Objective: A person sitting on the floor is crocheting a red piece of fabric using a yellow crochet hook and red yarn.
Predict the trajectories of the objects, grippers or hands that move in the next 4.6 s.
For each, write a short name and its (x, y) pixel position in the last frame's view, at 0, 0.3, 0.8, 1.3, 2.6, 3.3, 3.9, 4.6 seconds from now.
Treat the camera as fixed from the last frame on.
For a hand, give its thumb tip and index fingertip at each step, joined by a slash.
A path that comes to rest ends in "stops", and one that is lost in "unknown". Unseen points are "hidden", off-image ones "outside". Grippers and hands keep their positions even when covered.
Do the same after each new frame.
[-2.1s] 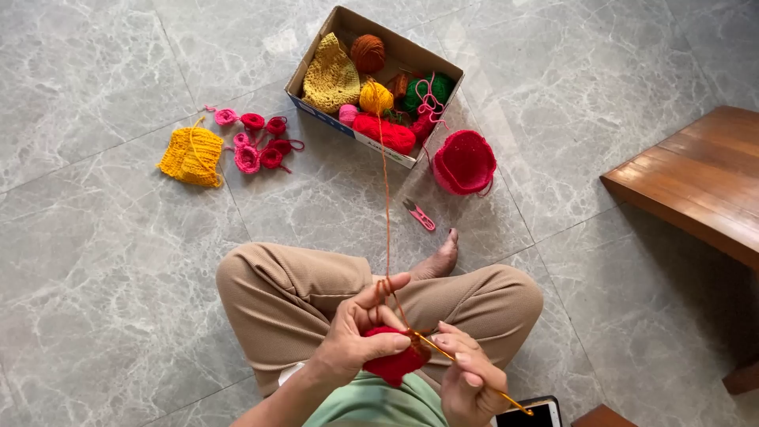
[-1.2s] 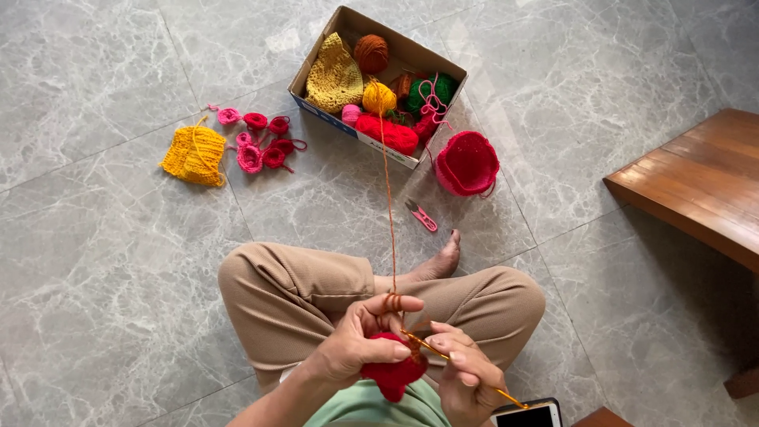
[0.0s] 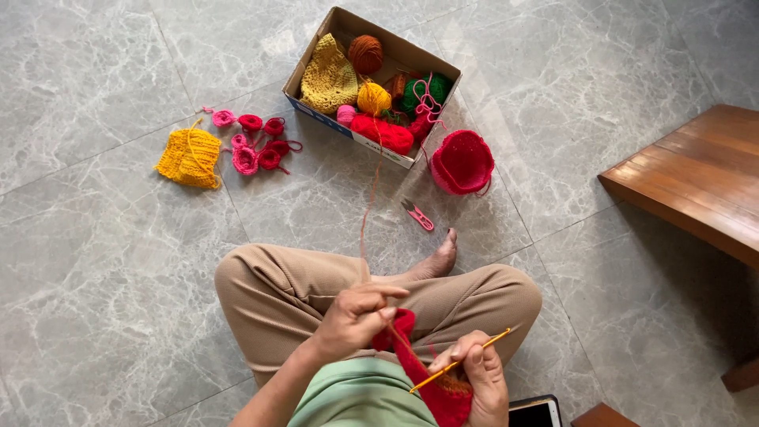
yellow crochet hook: (461, 361) (459, 348) (469, 347) (473, 337) (482, 349) (437, 341) (449, 344) (467, 357)
red crocheted fabric: (429, 377) (445, 373) (422, 366) (419, 370) (409, 356) (399, 358) (406, 351) (373, 369)
left hand: (390, 316)/(370, 329) (408, 401)/(407, 270) (419, 356)/(414, 277) (409, 360)/(411, 283) (410, 342)/(406, 271) (414, 345)/(404, 271) (419, 345)/(408, 280) (381, 359)/(418, 312)
right hand: (479, 352)/(458, 355) (476, 340)/(459, 347) (486, 354)/(467, 342) (490, 334)/(472, 332) (501, 353)/(482, 344) (436, 353)/(432, 340) (440, 345)/(436, 335) (485, 366)/(462, 353)

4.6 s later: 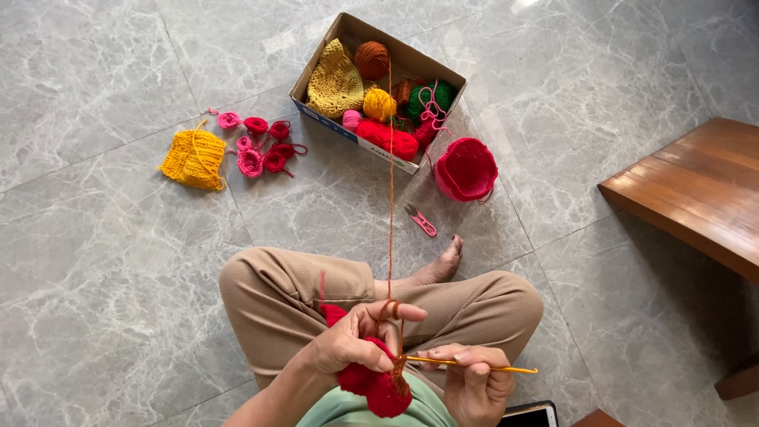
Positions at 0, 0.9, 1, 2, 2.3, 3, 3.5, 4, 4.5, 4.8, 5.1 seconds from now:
yellow crochet hook: (468, 364) (454, 338) (457, 336) (457, 333) (444, 343) (468, 335) (465, 337) (457, 330) (458, 335) (458, 335) (466, 341)
red crocheted fabric: (375, 376) (419, 360) (420, 359) (411, 356) (410, 355) (411, 371) (405, 353) (416, 353) (414, 366) stops
left hand: (383, 366)/(419, 318) (425, 357)/(419, 292) (424, 355)/(417, 292) (416, 342)/(409, 286) (422, 346)/(401, 280) (411, 354)/(416, 290) (406, 348)/(416, 301) (410, 354)/(413, 301) (413, 366)/(418, 310) (407, 369)/(420, 324) (406, 366)/(421, 326)
right hand: (486, 373)/(464, 360) (467, 342)/(450, 333) (470, 340)/(452, 331) (466, 341)/(454, 327) (439, 345)/(438, 336) (485, 339)/(467, 332) (482, 335)/(464, 332) (471, 332)/(452, 326) (475, 336)/(456, 326) (477, 329)/(458, 330) (478, 339)/(461, 338)

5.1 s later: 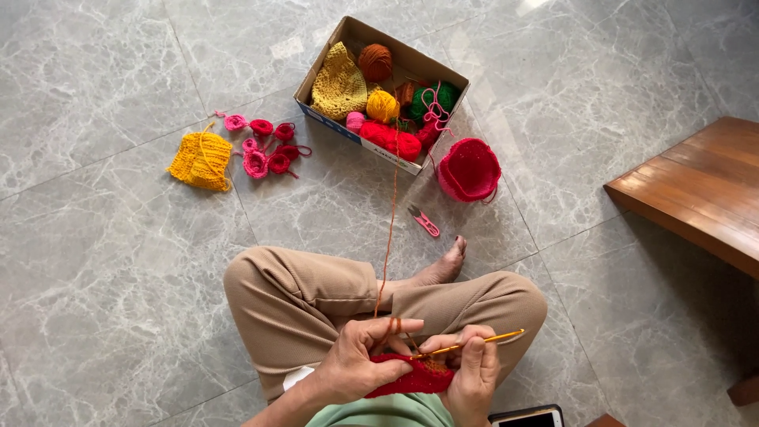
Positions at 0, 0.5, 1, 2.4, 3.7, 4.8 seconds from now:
yellow crochet hook: (468, 345) (436, 373) (483, 375) (478, 380) (447, 370) (473, 388)
red crocheted fabric: (414, 375) (401, 351) (408, 369) (405, 372) (404, 372) (382, 388)
left hand: (407, 370)/(423, 329) (416, 353)/(412, 299) (410, 357)/(413, 352) (409, 363)/(406, 277) (428, 366)/(415, 290) (391, 375)/(425, 324)
right hand: (481, 344)/(464, 343) (423, 367)/(430, 360) (497, 385)/(481, 369) (487, 391)/(474, 371) (442, 378)/(439, 366) (485, 400)/(466, 385)

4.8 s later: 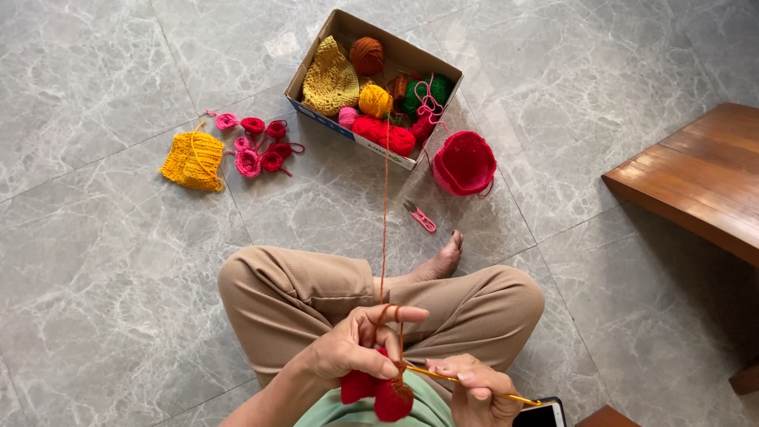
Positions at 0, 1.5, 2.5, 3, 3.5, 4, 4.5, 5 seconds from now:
yellow crochet hook: (471, 384) (456, 335) (460, 341) (472, 350) (474, 372) (471, 362) (463, 339) (461, 333)
red crocheted fabric: (379, 387) (415, 366) (415, 367) (405, 369) (404, 379) (410, 371) (420, 369) (418, 367)
left hand: (388, 374)/(422, 321) (412, 362)/(405, 288) (426, 353)/(420, 287) (416, 362)/(421, 294) (410, 368)/(423, 302) (418, 369)/(430, 312) (415, 367)/(420, 307) (413, 367)/(417, 307)
right hand: (483, 396)/(464, 382) (472, 335)/(456, 327) (479, 346)/(459, 335) (492, 356)/(473, 345) (488, 387)/(473, 369) (493, 367)/(472, 359) (483, 341)/(463, 332) (480, 335)/(461, 327)

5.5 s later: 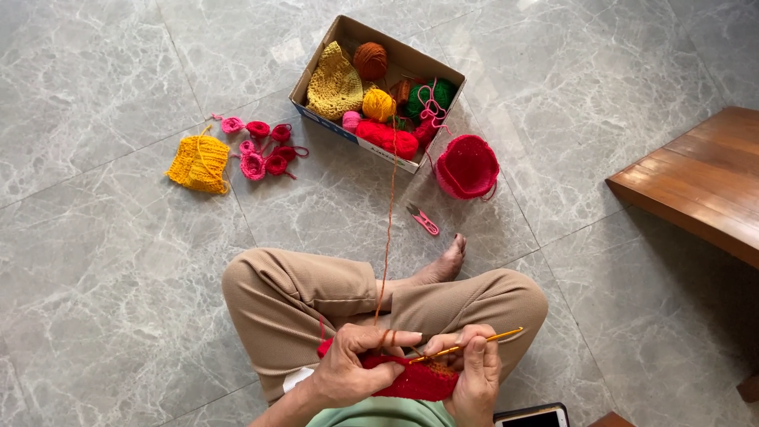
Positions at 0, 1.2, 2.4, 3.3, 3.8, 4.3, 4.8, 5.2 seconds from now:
yellow crochet hook: (466, 346) (472, 347) (475, 331) (441, 347) (447, 339) (464, 353) (467, 374) (467, 352)
red crocheted fabric: (412, 378) (390, 365) (396, 346) (390, 350) (398, 355) (386, 361) (375, 363) (382, 361)
left hand: (395, 369)/(417, 342) (400, 361)/(405, 353) (403, 331)/(414, 283) (414, 347)/(418, 279) (411, 346)/(391, 261) (405, 353)/(393, 265) (395, 354)/(398, 269) (399, 354)/(399, 272)
right hand: (482, 344)/(463, 343) (490, 342)/(473, 344) (492, 333)/(474, 327) (445, 361)/(433, 345) (458, 346)/(441, 334) (478, 366)/(463, 350) (472, 385)/(457, 366) (486, 357)/(466, 349)

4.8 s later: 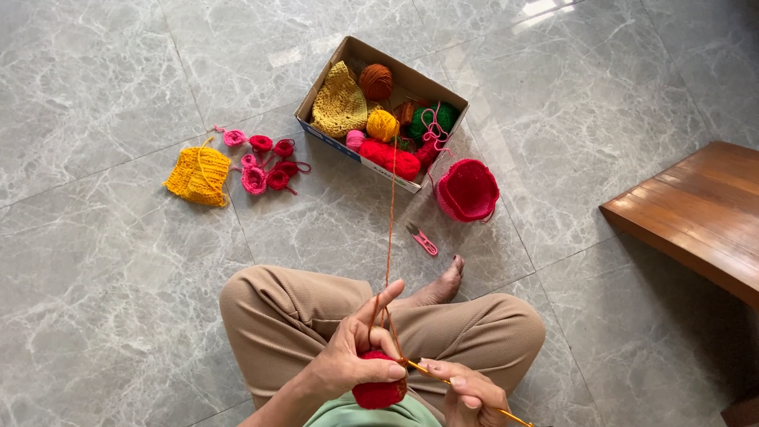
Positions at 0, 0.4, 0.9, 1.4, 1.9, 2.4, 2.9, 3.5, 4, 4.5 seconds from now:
yellow crochet hook: (470, 394) (468, 371) (468, 383) (460, 372) (464, 350) (462, 358) (468, 350) (474, 382) (473, 397) (457, 371)
red crocheted fabric: (378, 382) (385, 379) (372, 391) (412, 376) (407, 377) (409, 379) (408, 379) (408, 370) (404, 372) (412, 371)
left hand: (399, 373)/(401, 286) (403, 372)/(403, 289) (388, 374)/(416, 312) (421, 374)/(414, 296) (423, 372)/(402, 290) (424, 378)/(413, 298) (404, 370)/(410, 312) (403, 361)/(412, 316) (407, 362)/(412, 308) (414, 365)/(422, 314)
right hand: (475, 406)/(460, 385) (487, 377)/(467, 368) (491, 396)/(469, 381) (457, 374)/(450, 361) (479, 361)/(465, 343) (469, 373)/(462, 357) (484, 348)/(467, 347) (475, 386)/(468, 370) (476, 411)/(465, 385) (457, 376)/(449, 362)

